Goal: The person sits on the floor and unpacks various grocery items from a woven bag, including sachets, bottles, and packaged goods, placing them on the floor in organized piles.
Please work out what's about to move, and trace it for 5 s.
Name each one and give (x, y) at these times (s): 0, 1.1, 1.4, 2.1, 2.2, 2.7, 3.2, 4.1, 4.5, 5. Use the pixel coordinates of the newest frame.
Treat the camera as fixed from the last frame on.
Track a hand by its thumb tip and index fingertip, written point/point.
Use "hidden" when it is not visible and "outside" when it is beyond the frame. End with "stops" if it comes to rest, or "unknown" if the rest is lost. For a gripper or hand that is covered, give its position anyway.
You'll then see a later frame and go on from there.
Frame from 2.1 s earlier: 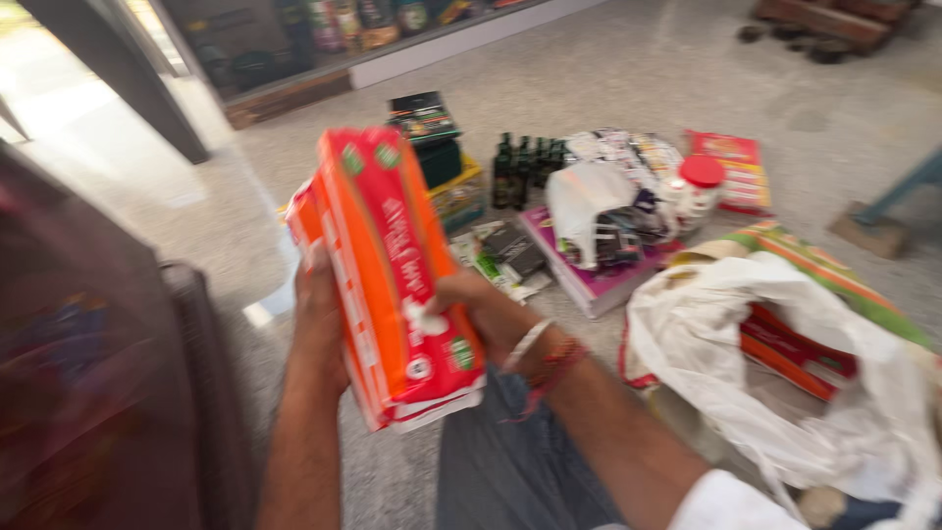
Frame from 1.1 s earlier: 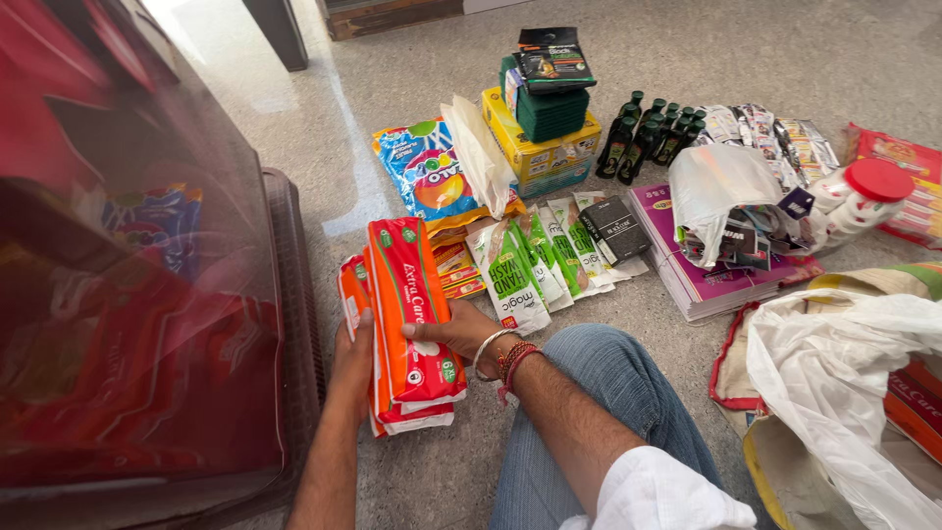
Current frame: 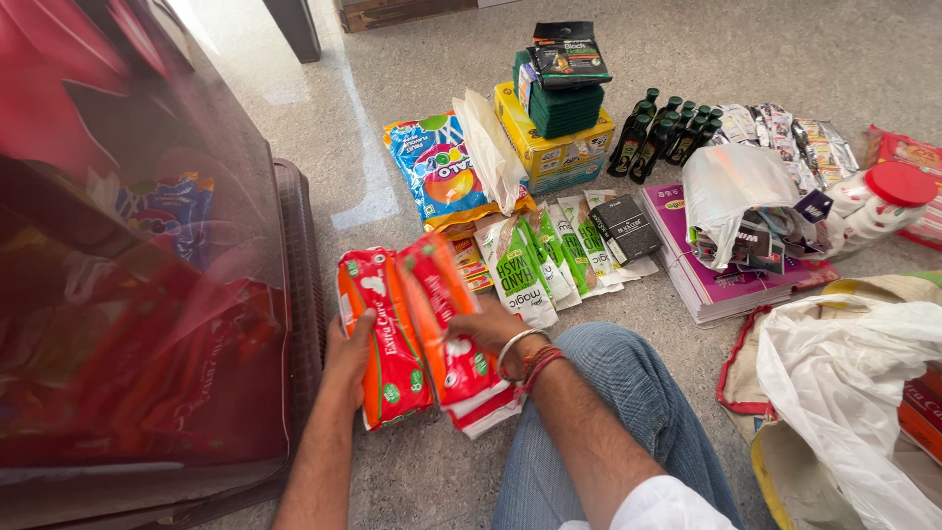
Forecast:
red-orange Extra Care pad packs: (453, 331) (420, 314) (416, 307) (413, 302) (412, 301) (406, 303) (408, 296) stops
red-orange Extra Care pad packs: (380, 336) (357, 324) stops
red-orange Extra Care pad pack: (924, 412) (924, 412) (924, 412) (924, 412) (924, 412) (924, 412) (924, 412) (901, 418) (851, 430) outside
white plastic bag: (846, 390) (846, 390) (846, 390) (846, 390) (846, 390) (846, 390) (846, 390) (893, 493) (873, 492) (899, 497)
left hand: (371, 310)/(355, 308) (411, 410)/(398, 325) (405, 410)/(394, 325) (429, 389)/(426, 327) (433, 387)/(424, 328) (441, 382)/(428, 323) (692, 294)/(695, 247) (882, 456)/(889, 416) (866, 454)/(889, 411) (937, 446)/(934, 422)
right hand: (444, 329)/(437, 312) (450, 345)/(453, 330) (447, 358)/(450, 339) (441, 362)/(451, 350) (441, 361)/(456, 342) (433, 356)/(446, 343) (702, 253)/(697, 234) (940, 469)/outside (848, 470)/(866, 455) outside

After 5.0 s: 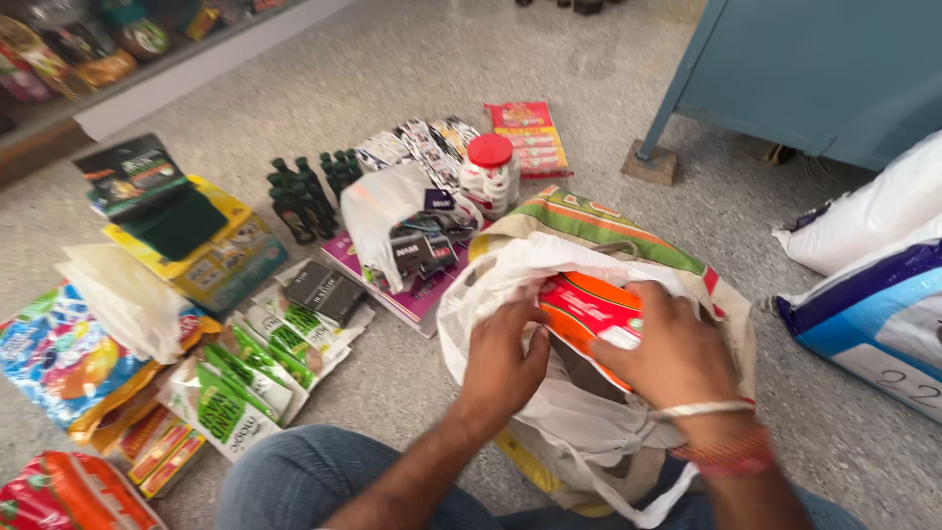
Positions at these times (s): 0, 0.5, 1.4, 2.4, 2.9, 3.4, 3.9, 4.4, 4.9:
red-orange Extra Care pad pack: (601, 321) (546, 334) (95, 495) (87, 529) (71, 529) (75, 527) (75, 527) hidden hidden
white plastic bag: (574, 375) (510, 320) (510, 320) (510, 320) (510, 320) (510, 320) (510, 320) (510, 320) (606, 339)
left hand: (546, 334)/(541, 315) (404, 315)/(441, 308) outside outside/(10, 528) outside outside (416, 322)/(406, 274) (533, 357)/(517, 335) (518, 275)/(502, 230)
right hand: (594, 347)/(639, 286) (667, 359)/(699, 245) (87, 512)/(130, 434) outside/(135, 455) outside/(134, 475) (74, 529)/(81, 459) (427, 321)/(421, 277) (630, 355)/(648, 294) (759, 254)/(751, 233)

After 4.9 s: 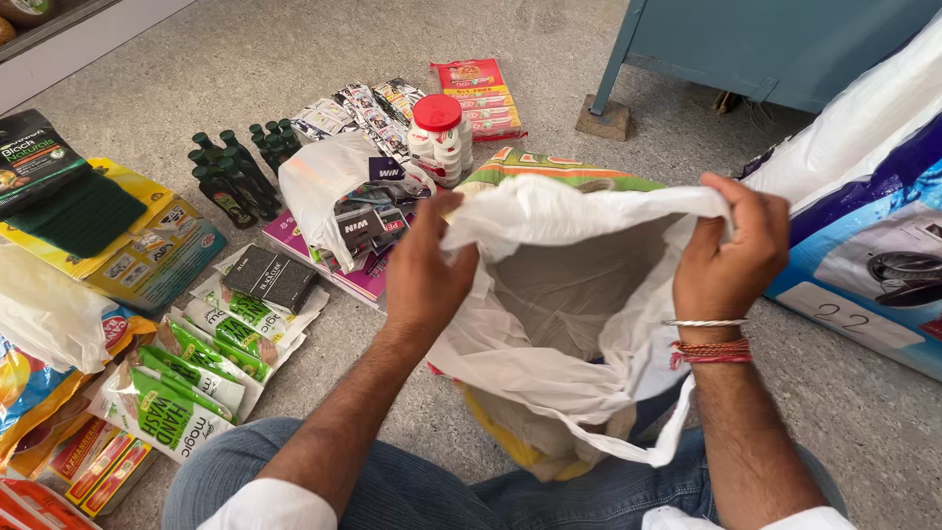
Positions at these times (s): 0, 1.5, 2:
white plastic bag: (567, 309) (567, 349) (534, 309)
beige woven bag with green and orange print: (567, 317) (554, 318) (536, 314)
left hand: (473, 249)/(452, 202) (480, 327)/(485, 273) (520, 392)/(551, 375)
right hand: (715, 212)/(706, 191) (636, 344)/(596, 301) (620, 270)/(586, 246)

